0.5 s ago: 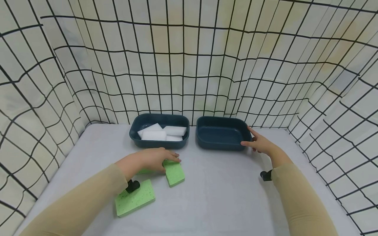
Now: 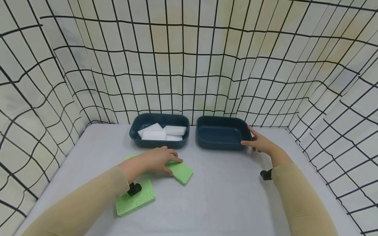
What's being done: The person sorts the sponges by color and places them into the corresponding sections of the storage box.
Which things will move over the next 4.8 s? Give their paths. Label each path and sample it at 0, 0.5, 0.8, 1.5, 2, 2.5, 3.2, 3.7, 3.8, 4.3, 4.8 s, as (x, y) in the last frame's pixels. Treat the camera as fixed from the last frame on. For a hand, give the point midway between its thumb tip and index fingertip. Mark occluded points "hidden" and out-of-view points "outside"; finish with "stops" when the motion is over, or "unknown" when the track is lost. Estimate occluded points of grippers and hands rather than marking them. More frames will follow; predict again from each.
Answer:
green sponge: (180, 172) (180, 172) (181, 172) (182, 164) (186, 149) (201, 134) (218, 135) stops
left hand: (171, 168) (167, 166) (167, 167) (167, 160) (172, 147) (187, 131) (207, 132) (208, 134) (207, 133) (207, 129) (205, 126)

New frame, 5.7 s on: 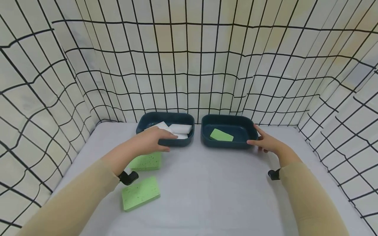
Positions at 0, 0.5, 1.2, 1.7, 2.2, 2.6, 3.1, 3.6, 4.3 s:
green sponge: (146, 162) (146, 162) (146, 162) (143, 161) (144, 160) (144, 160) (145, 156) (152, 152) (189, 133)
left hand: (167, 144) (142, 153) (130, 160) (130, 162) (131, 162) (131, 159) (131, 155) (137, 150) (173, 131)

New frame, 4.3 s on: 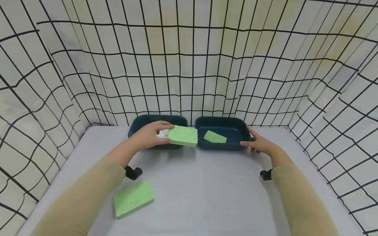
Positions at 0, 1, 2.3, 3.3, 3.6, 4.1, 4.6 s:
green sponge: (182, 136) (225, 133) (230, 136) stops
left hand: (166, 133) (211, 129) (210, 129) (171, 148) (150, 163) (135, 188) (135, 195)

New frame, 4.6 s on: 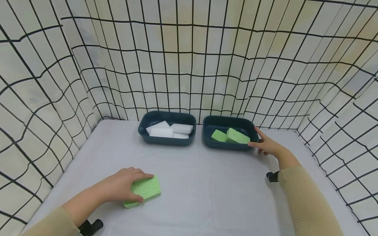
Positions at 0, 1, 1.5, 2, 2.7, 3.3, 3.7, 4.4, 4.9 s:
green sponge: (143, 191) (160, 175) (159, 175) (158, 176) (160, 176) (164, 165) (177, 153) (206, 129) (215, 128)
left hand: (143, 188) (158, 173) (151, 176) (141, 177) (143, 175) (147, 163) (159, 151) (189, 129) (199, 125)

